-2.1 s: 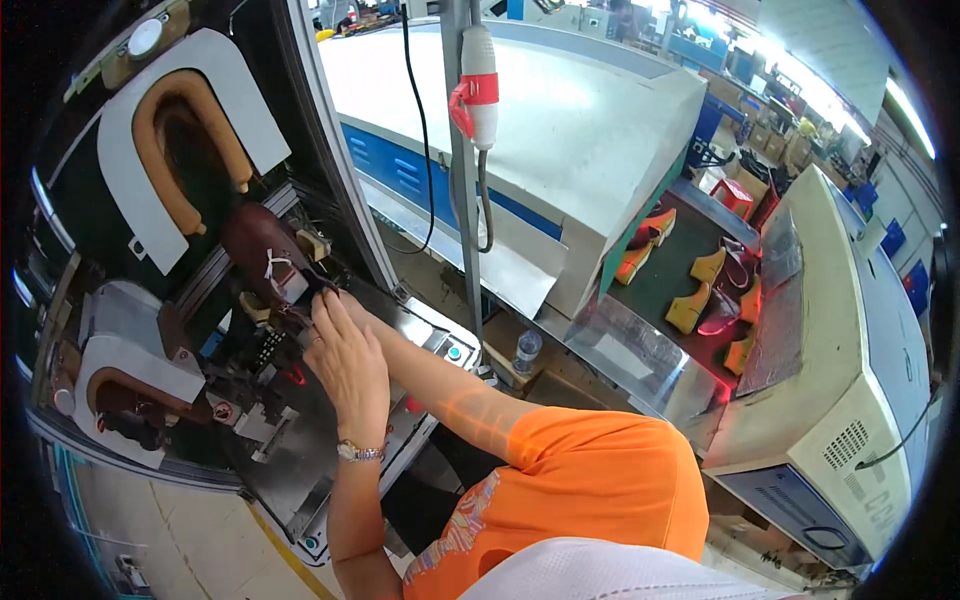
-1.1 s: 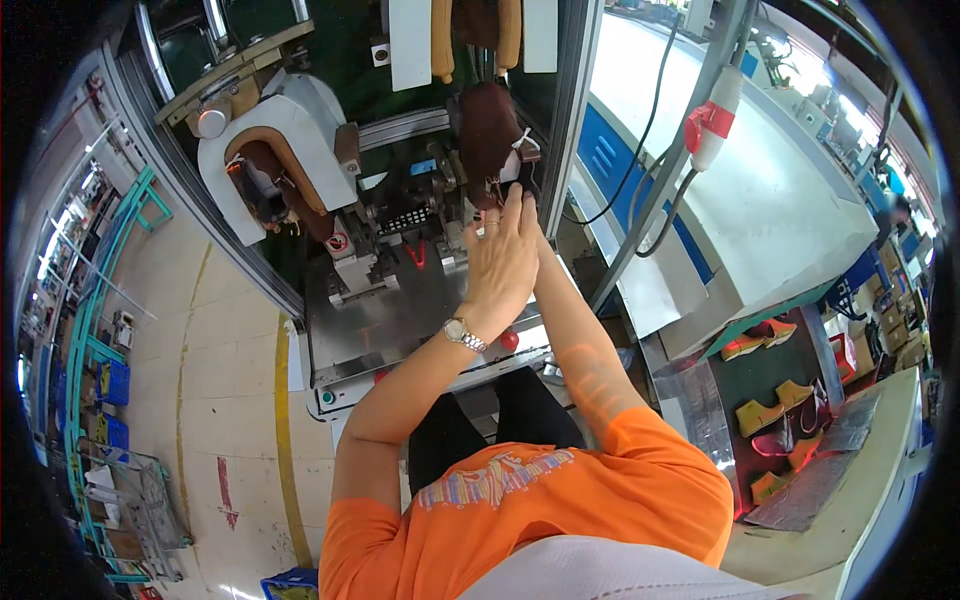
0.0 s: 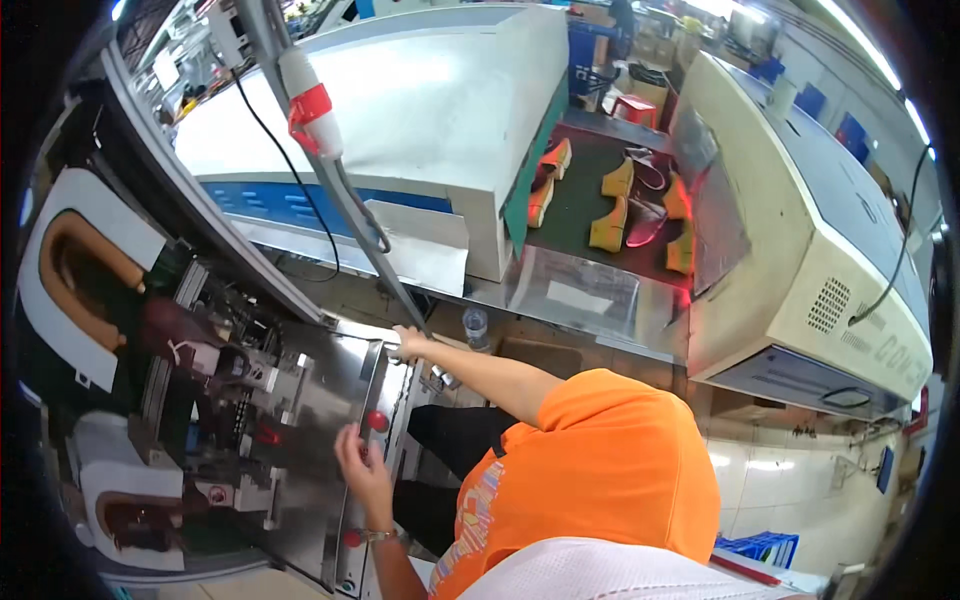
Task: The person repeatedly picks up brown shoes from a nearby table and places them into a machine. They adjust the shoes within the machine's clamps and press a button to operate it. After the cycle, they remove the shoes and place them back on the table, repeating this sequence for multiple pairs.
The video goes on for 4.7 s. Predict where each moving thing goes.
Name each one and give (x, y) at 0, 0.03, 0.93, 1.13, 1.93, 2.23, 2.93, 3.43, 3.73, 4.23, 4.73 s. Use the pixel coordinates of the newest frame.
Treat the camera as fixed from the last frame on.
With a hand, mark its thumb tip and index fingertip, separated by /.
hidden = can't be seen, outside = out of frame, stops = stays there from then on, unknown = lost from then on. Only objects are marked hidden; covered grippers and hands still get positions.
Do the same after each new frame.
brown leather boot upper: (147, 528) (147, 528) (147, 528) (147, 528) (147, 528) (147, 528) (145, 548) (288, 440) (456, 372) (559, 208) (559, 206)
left hand: (360, 449)/(342, 430) (374, 447)/(358, 429) (428, 472)/(437, 480) (421, 481)/(431, 486) (374, 524)/(369, 521) (357, 540)/(350, 536) (247, 599)/(238, 594) (279, 499)/(250, 477) (433, 363)/(414, 346) (491, 316)/(472, 289) (442, 328)/(438, 311)
right hand: (371, 355)/(376, 328) (382, 357)/(387, 327) (401, 349)/(403, 343) (412, 334)/(412, 330) (197, 450)/(186, 451) (136, 515)/(120, 510) unknown

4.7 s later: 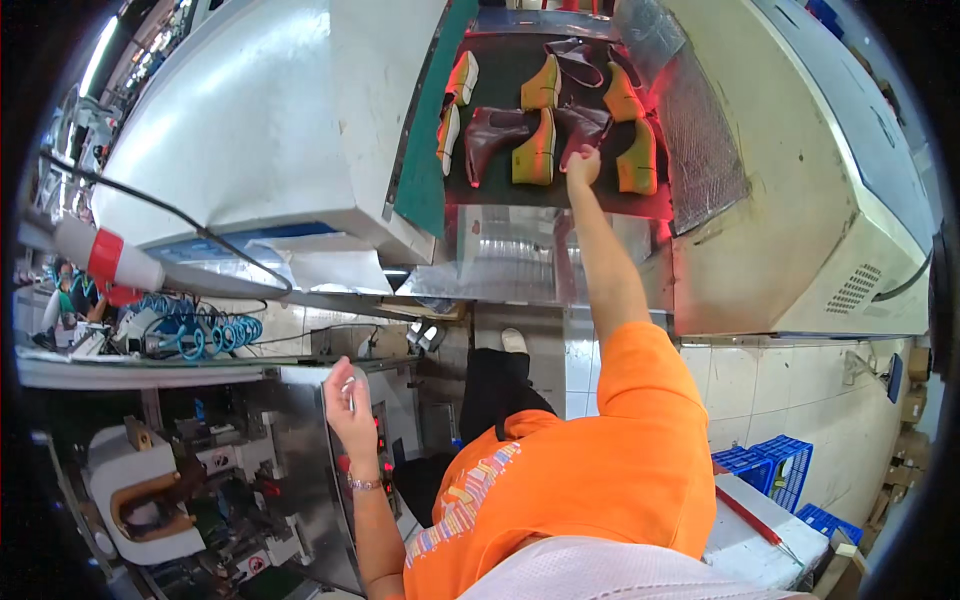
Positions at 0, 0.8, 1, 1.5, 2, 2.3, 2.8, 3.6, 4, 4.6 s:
brown leather boot upper: (576, 63) (576, 63) (565, 61) (585, 55) (583, 125) (573, 143) (472, 252) (296, 453) stops
brown leather boot upper: (582, 132) (582, 132) (582, 132) (582, 132) (582, 132) (605, 131) (460, 313) (325, 483) stops
left hand: (359, 384)/(348, 365) (342, 170)/(304, 142) (343, 171)/(301, 148) (340, 174)/(298, 150) (345, 163)/(313, 137) (353, 151)/(328, 116) (389, 500)/(377, 491) (397, 585)/(403, 598) (398, 598)/(401, 593) (401, 598)/(407, 591)
right hand: (570, 155)/(576, 149) (584, 94)/(588, 85) (580, 91)/(585, 84) (589, 89)/(586, 72) (578, 147)/(578, 155) (581, 144)/(584, 146) (518, 295)/(518, 255) (310, 434)/(319, 423) (331, 348)/(328, 329) (340, 349)/(343, 345)

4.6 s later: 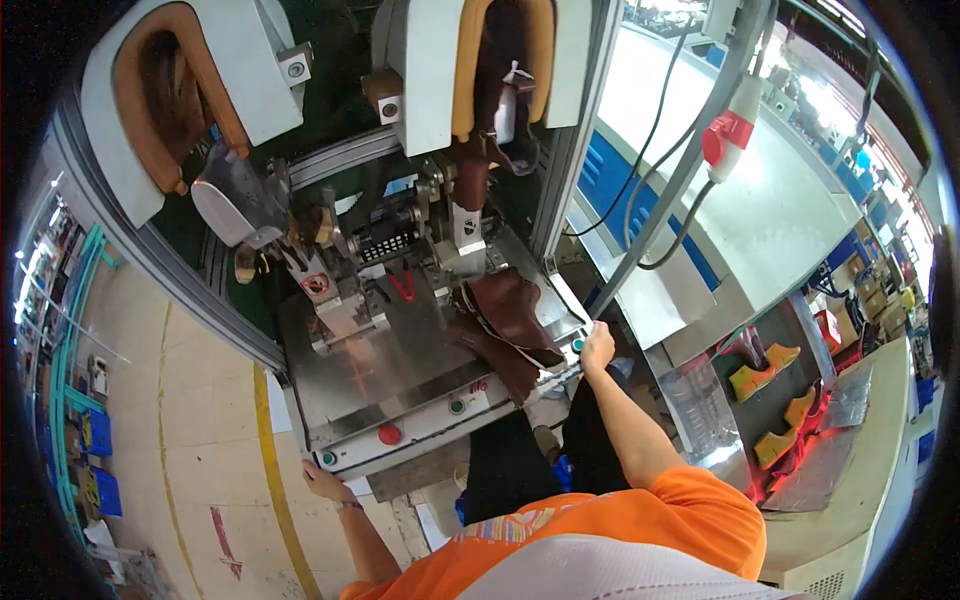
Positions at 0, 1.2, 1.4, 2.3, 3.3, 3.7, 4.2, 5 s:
brown leather boot upper: (498, 127) (498, 127) (557, 214) (760, 384) (762, 331) stops
brown leather boot upper: (510, 310) (510, 310) (510, 310) (510, 310) (516, 310) (555, 302) (573, 385) (506, 165)
left hand: (304, 460)/(308, 461) (312, 445)/(295, 444) (527, 380)/(485, 348) (618, 442)/(616, 432) (495, 456)/(498, 443) (505, 309)/(521, 312) (543, 338)/(545, 329) (457, 121)/(460, 115)
right hand: (597, 324)/(594, 323) (598, 200)/(608, 153) (653, 174)/(650, 160) (774, 365)/(774, 366) (538, 325)/(546, 301) (615, 314)/(604, 297) (595, 448)/(589, 425) (544, 113)/(538, 106)

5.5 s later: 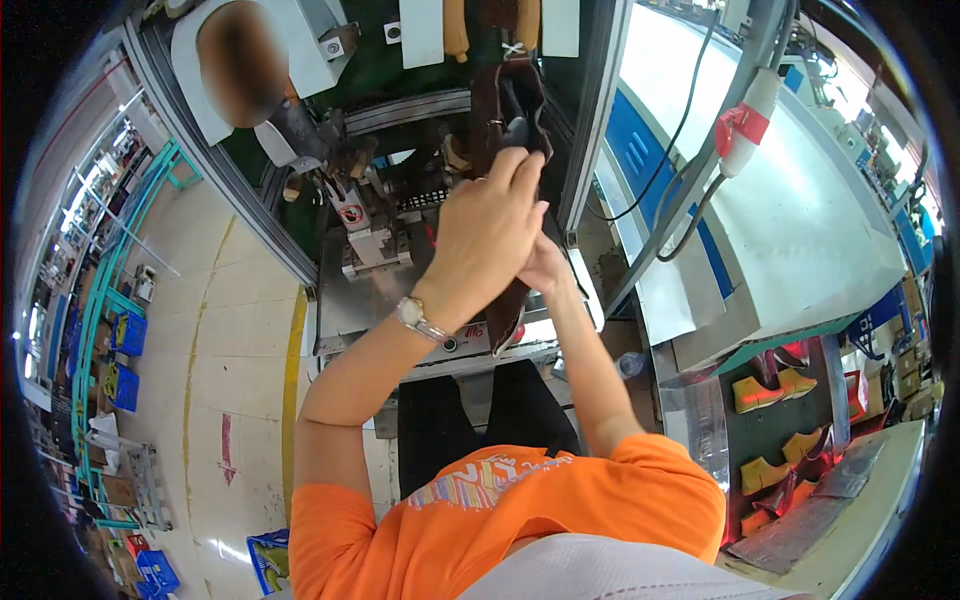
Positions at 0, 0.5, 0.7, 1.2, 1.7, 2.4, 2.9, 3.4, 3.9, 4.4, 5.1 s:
brown leather boot upper: (510, 120) (502, 120) (505, 117) (507, 119) (492, 101) stops
brown leather boot upper: (506, 312) (506, 312) (506, 312) (506, 312) (506, 312) (488, 292) (389, 383) (413, 338) (371, 361) (221, 288) (234, 172)
left hand: (542, 203)/(538, 161) (521, 244)/(528, 196) (526, 251)/(534, 199) (521, 253)/(529, 201) (428, 319)/(420, 296) (433, 360)/(433, 347) (406, 320)/(451, 314) (456, 301)/(469, 311) (389, 338)/(396, 344) (271, 240)/(290, 230) (280, 135)/(287, 126)
right hand: (539, 218)/(509, 207) (528, 191)/(512, 193) (533, 192)/(517, 192) (528, 187)/(515, 184) (585, 317)/(605, 304) (515, 264)/(514, 265) (493, 322)/(474, 315) (506, 316)/(487, 311) (426, 340)/(438, 323) (366, 225)/(340, 208) (337, 106)/(347, 93)

